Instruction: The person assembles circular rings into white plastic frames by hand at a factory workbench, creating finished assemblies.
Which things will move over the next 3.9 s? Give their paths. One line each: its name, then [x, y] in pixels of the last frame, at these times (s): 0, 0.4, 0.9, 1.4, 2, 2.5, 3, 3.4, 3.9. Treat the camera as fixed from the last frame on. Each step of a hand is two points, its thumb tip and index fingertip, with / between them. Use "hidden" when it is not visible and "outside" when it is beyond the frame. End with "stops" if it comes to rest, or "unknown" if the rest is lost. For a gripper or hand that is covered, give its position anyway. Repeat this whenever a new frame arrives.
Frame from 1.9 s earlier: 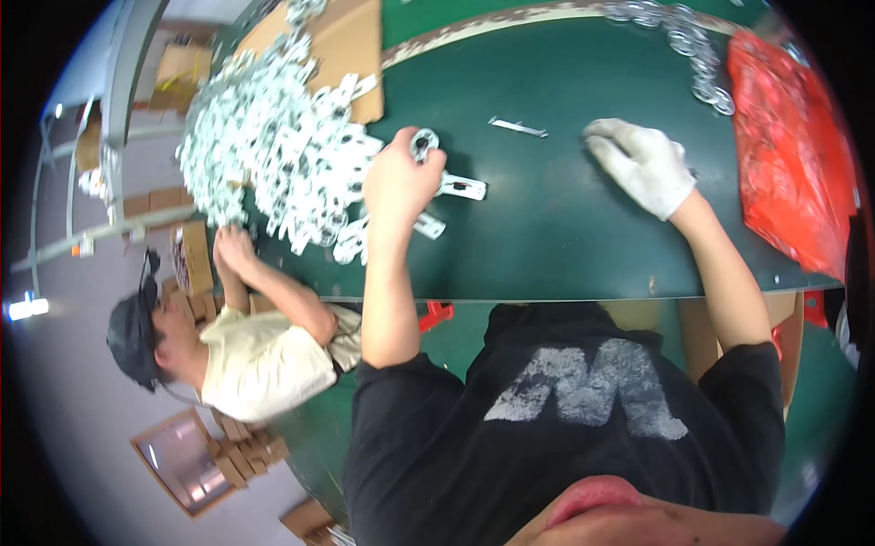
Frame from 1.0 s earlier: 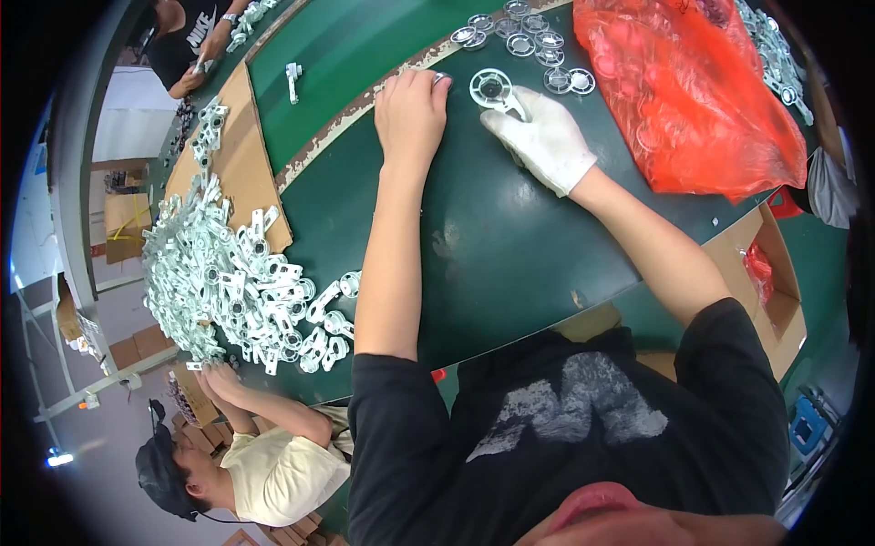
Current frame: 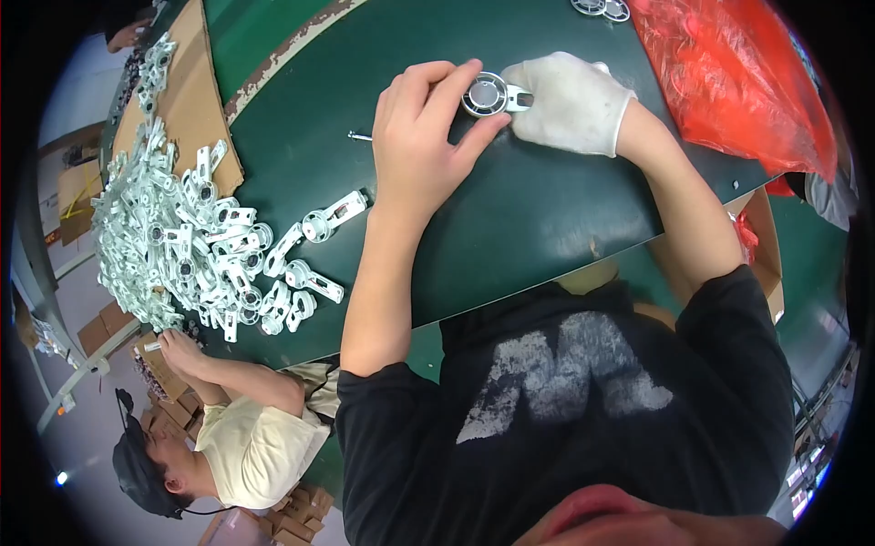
white plastic fan frame: [503, 97] [495, 100] [478, 97] [488, 64] hidden hidden hidden hidden hidden
silver spoked ring: [484, 94] [475, 99] [465, 106] [461, 53] hidden hidden hidden hidden hidden
white plastic fan frame: [332, 218] [332, 218] [332, 218] [332, 218] [332, 218] [445, 111] outside outside [522, 37]
silver spoked ring: hidden hidden hidden hidden hidden hidden outside [491, 8] [476, 113]
left hand: [496, 115]/[471, 66] [497, 120]/[469, 74] [487, 115]/[470, 69] [451, 24]/[455, 34] [329, 200]/[306, 172] [444, 73]/[430, 72] outside [488, 24]/[483, 4] [483, 135]/[466, 81]
right hand: [524, 108]/[525, 105] [510, 115]/[513, 111] [458, 119]/[462, 118] [478, 83]/[484, 50] [480, 86]/[474, 66] [474, 98]/[441, 57] outside outside [519, 44]/[532, 47]

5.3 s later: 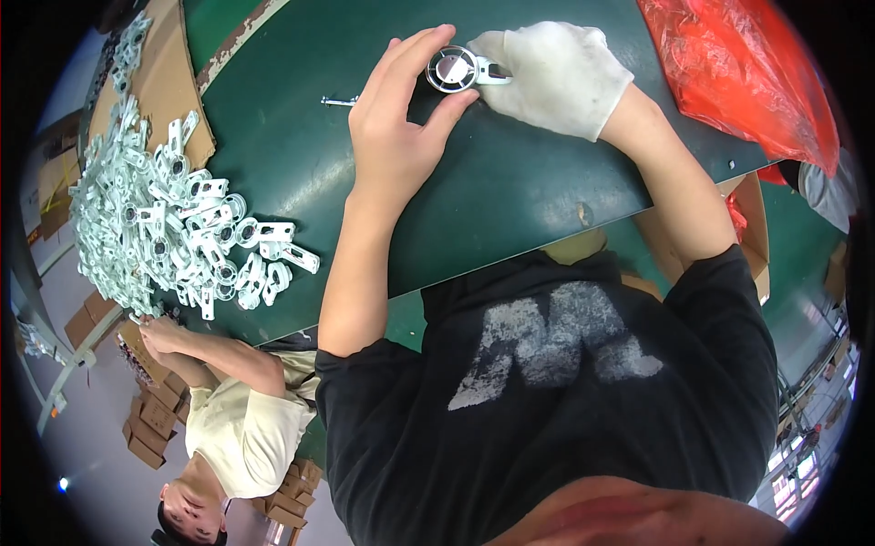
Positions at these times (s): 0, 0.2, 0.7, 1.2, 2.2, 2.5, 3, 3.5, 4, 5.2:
white plastic fan frame: [476, 71] [475, 71] [477, 83] [447, 88] hidden hidden hidden hidden hidden hidden
silver spoked ring: [451, 70] [450, 71] [466, 88] [434, 101] hidden hidden hidden hidden hidden hidden
white plastic fan frame: [264, 233] [264, 233] [264, 233] [264, 233] [267, 227] [283, 187] [380, 117] [480, 67] [480, 80] [445, 79]
silver spoked ring: hidden hidden hidden hidden hidden hidden outside [458, 62] [455, 81] [392, 93]
left hand: [471, 89]/[455, 34] [474, 94]/[446, 36] [473, 111]/[466, 56] [465, 92]/[468, 61] [261, 201]/[235, 217] [291, 145]/[273, 137] outside [477, 86]/[452, 32] [476, 107]/[462, 48] [435, 87]/[434, 53]
right hand: [489, 77]/[483, 52] [487, 76]/[480, 47] [459, 113]/[476, 116] [434, 110]/[442, 88] [463, 70]/[456, 48] [443, 104]/[433, 47] outside [500, 72]/[505, 65] [489, 95]/[489, 83] [428, 108]/[426, 99]

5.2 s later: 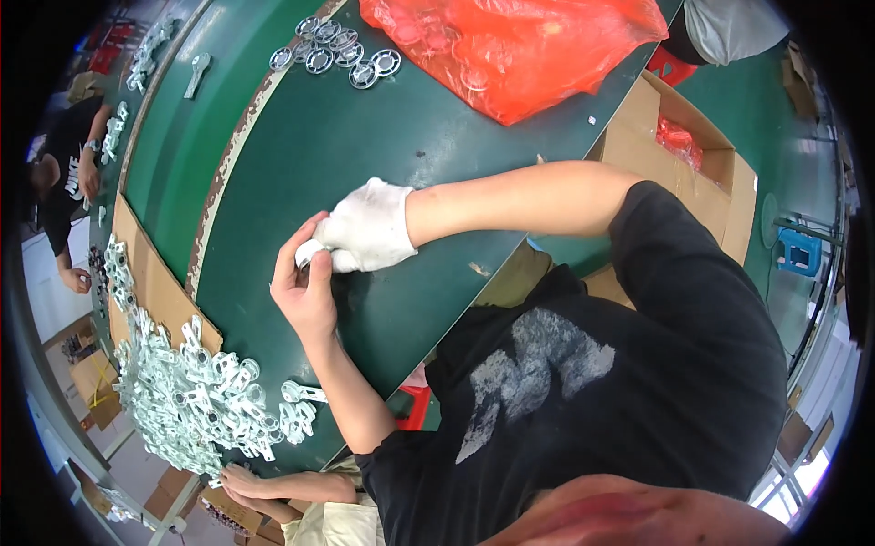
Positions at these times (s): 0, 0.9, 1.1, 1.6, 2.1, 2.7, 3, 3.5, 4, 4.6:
white plastic fan frame: [304, 393] [304, 393] [304, 393] [293, 257] [302, 224] [317, 183] [325, 208] [328, 228] [330, 236] [318, 238]
silver spoked ring: hidden hidden hidden hidden hidden [316, 229] [316, 231] [322, 231] [329, 238] [324, 245]
left hand: [325, 247]/[313, 222] [201, 285]/[198, 282] [282, 369]/[265, 384] [295, 265]/[256, 246] [363, 86]/[353, 71] [325, 230]/[296, 220] [339, 238]/[302, 218] [345, 236]/[307, 220] [341, 243]/[307, 227] [323, 239]/[314, 214]
right hand: [333, 260]/[333, 250] [332, 196]/[320, 172] [330, 206]/[314, 179] [321, 260]/[296, 210] [347, 52]/[345, 58] [332, 181]/[342, 155] [347, 201]/[343, 176] [344, 218]/[335, 196] [337, 240]/[348, 228] [328, 251]/[322, 235]

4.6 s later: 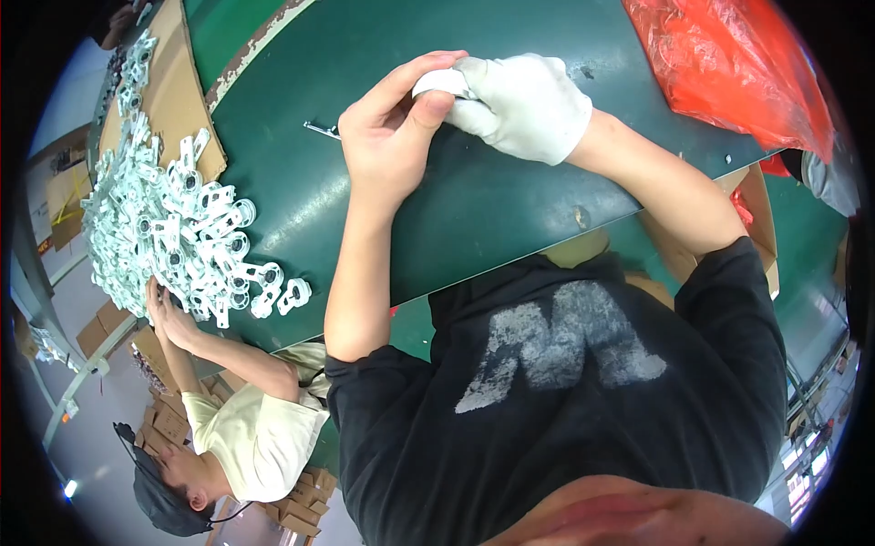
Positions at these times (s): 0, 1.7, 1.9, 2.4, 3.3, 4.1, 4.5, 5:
white plastic fan frame: [293, 296] hidden hidden [481, 7] [476, 89] [453, 92] [460, 97] hidden
silver spoked ring: hidden hidden hidden [432, 89] [451, 91] [443, 103] [449, 111] hidden
left hand: [450, 87]/[452, 56] outside [590, 10]/outside [458, 104]/[442, 51] [479, 112]/[451, 63] [463, 101]/[460, 62] [477, 106]/[471, 75] outside
right hand: [437, 106]/[429, 86] outside outside [497, 39]/[510, 29] [486, 111]/[495, 93] [440, 117]/[430, 101] [458, 115]/[434, 96] [465, 51]/[461, 23]

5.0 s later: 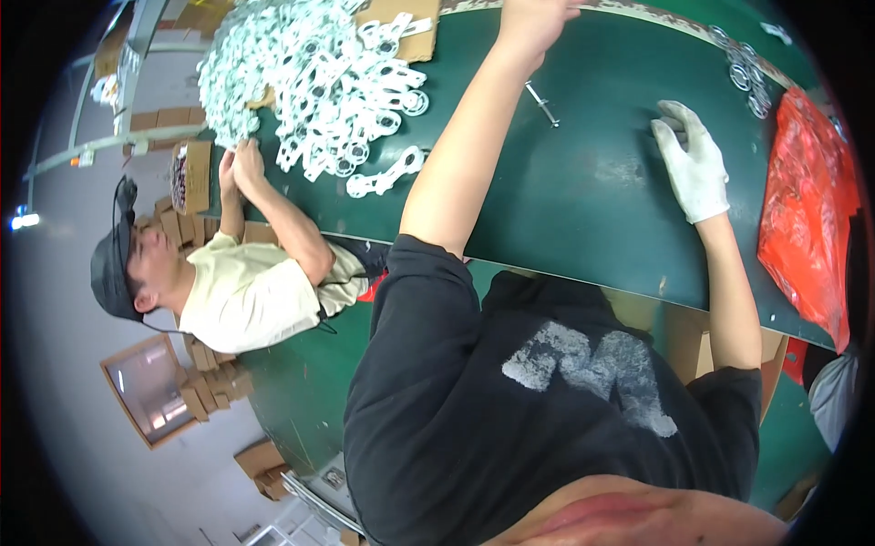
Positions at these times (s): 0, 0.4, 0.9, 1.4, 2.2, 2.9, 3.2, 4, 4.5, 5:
white plastic fan frame: [368, 184] [382, 180] [492, 115] [746, 91] [714, 83] [672, 109] [648, 142] [657, 158] stops
silver spoked ring: hidden hidden hidden hidden hidden [645, 112] [622, 133] [636, 148] stops
silver spoked ring: hidden hidden hidden hidden [640, 124] [625, 160] stops
silver spoked ring: hidden hidden hidden hidden [646, 91] [644, 121] stops
left hand: outside [413, 177]/[390, 153] [520, 91]/[489, 89] [762, 75]/[751, 34] [661, 140]/[671, 105] [649, 109]/[649, 104] [633, 126]/[626, 110] [634, 176]/[659, 126] [640, 185]/[653, 123] [642, 172]/[657, 125]
right hand: [657, 124]/[663, 103] [657, 126]/[660, 106] [622, 153]/[629, 112] [716, 99]/[715, 92] [695, 100]/[682, 88] [665, 126]/[659, 140] [639, 154]/[639, 186] [665, 178]/[653, 202] [669, 176]/[653, 197] [670, 174]/[655, 194]

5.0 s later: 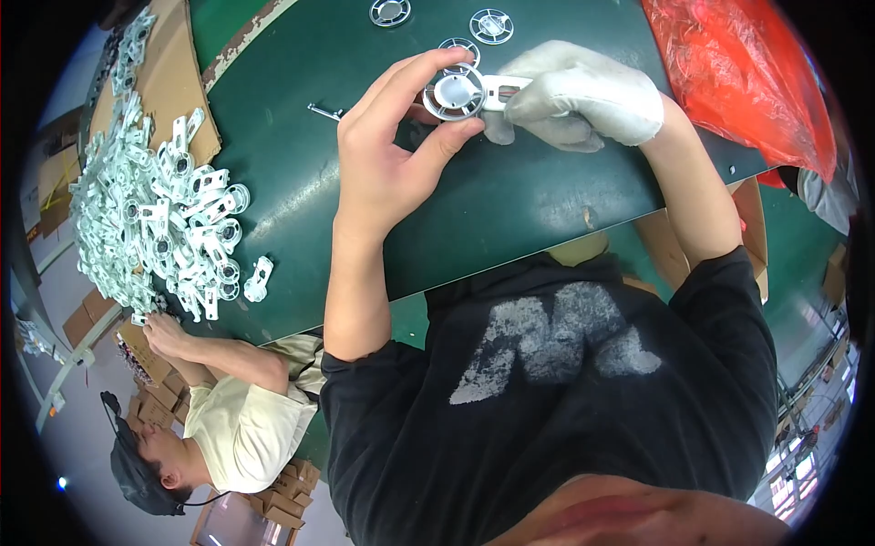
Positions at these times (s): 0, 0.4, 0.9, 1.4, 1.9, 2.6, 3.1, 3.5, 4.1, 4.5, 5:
white plastic fan frame: [480, 93] [494, 97] [463, 102] [374, 21] hidden hidden hidden hidden hidden hidden hidden
silver spoked ring: [455, 91] [476, 106] [457, 115] [334, 33] hidden hidden hidden hidden hidden hidden hidden
white plastic fan frame: [258, 278] [258, 278] [258, 278] [258, 278] [252, 265] [440, 118] [489, 16] [483, 48] [470, 89] [466, 95] [486, 96]
silver spoked ring: [457, 117] [457, 117] [457, 117] [457, 117] [457, 117] [455, 115] [454, 113] [454, 105] [447, 87] [445, 93] [471, 110]
left hand: [483, 121]/[465, 55] [487, 133]/[489, 67] [489, 120]/[481, 74] [305, 11]/[332, 5] [246, 235]/[232, 224] [430, 95]/[428, 97] [476, 140]/[457, 83] [456, 132]/[446, 87] [478, 105]/[428, 67] [478, 113]/[429, 70] [496, 133]/[459, 87]
right hand: [515, 107]/[514, 136] [470, 125]/[481, 129] [459, 127]/[461, 97] [469, 71]/[461, 42] [478, 84]/[464, 64] [467, 102]/[437, 55] [487, 22]/outside [500, 58]/[506, 24] [486, 97]/[472, 63] [479, 99]/[475, 66] [459, 132]/[470, 123]

